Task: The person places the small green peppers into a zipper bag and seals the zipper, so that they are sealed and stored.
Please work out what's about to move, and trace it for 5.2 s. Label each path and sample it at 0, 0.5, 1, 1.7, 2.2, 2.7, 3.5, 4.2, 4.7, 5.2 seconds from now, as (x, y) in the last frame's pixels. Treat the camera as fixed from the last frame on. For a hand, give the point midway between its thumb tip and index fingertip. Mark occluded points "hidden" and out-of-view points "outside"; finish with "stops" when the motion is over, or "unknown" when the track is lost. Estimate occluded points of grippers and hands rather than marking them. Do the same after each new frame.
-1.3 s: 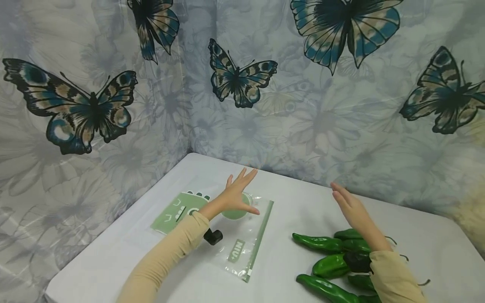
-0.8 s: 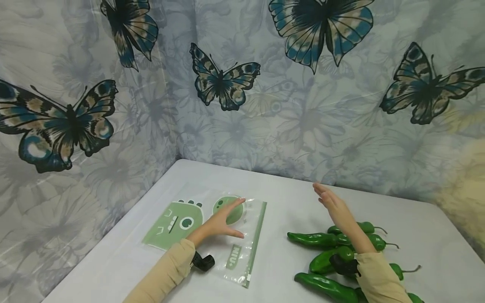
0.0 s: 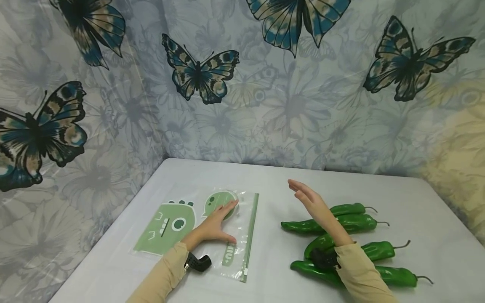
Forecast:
right hand: (299, 187) (294, 190) (288, 196) (262, 220) (262, 226) (256, 228) (250, 224) (248, 220) stops

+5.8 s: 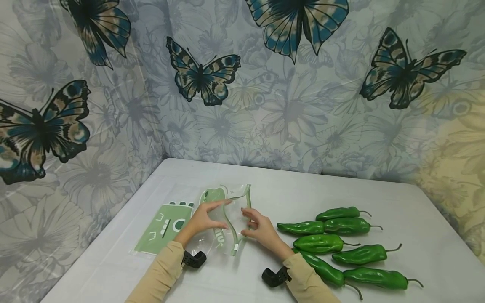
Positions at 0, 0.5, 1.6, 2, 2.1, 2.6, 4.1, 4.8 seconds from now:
left hand: (236, 215) (235, 215) (232, 207) (227, 202) (227, 201) (229, 202) stops
right hand: (248, 222) (249, 222) (263, 221) (289, 224) (297, 226) (327, 238) (333, 273) (335, 279)

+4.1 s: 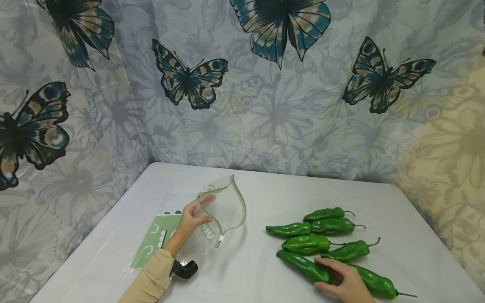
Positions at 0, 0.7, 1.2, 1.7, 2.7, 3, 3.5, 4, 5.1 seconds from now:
long dark green pepper: (305, 266) (306, 278) (303, 273) (302, 272) (300, 265) (300, 262) (301, 259) (289, 257) (281, 221)
right hand: (320, 272) (322, 278) (329, 269) (330, 264) (324, 253) (321, 249) (314, 242) (307, 237) (301, 210)

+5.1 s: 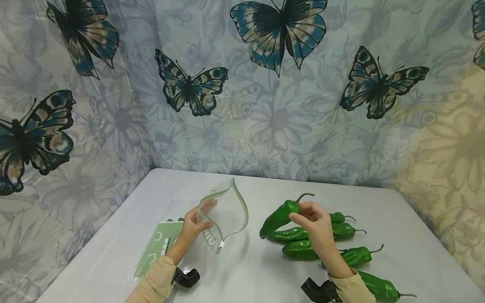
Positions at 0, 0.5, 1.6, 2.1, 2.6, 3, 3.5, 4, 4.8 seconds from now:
long dark green pepper: (278, 218) (262, 208) (240, 216) (236, 218) (230, 223) (229, 224) (226, 226) stops
right hand: (300, 213) (283, 203) (262, 211) (256, 211) (249, 217) (247, 219) (245, 220) (245, 223) (247, 226)

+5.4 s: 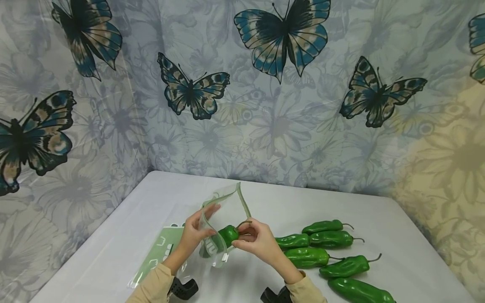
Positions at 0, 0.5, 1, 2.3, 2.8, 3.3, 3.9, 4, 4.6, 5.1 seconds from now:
long dark green pepper: (218, 241) (216, 242) (212, 245) (208, 247) (206, 248) (201, 249) (202, 252) (203, 250) (199, 251) (199, 252)
right hand: (241, 238) (240, 236) (240, 228) (241, 222) (234, 228) (230, 229) (229, 234) (232, 231) (275, 234) (317, 241)

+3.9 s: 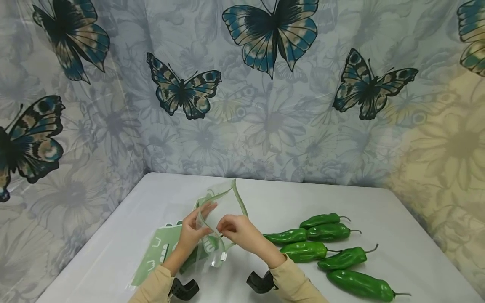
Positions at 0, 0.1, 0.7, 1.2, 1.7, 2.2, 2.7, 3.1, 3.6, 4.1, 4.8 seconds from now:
right hand: (226, 232) (228, 229) (271, 230) (313, 235) (327, 244) (326, 251) (327, 251) (328, 255) (328, 254) (327, 248) (327, 242)

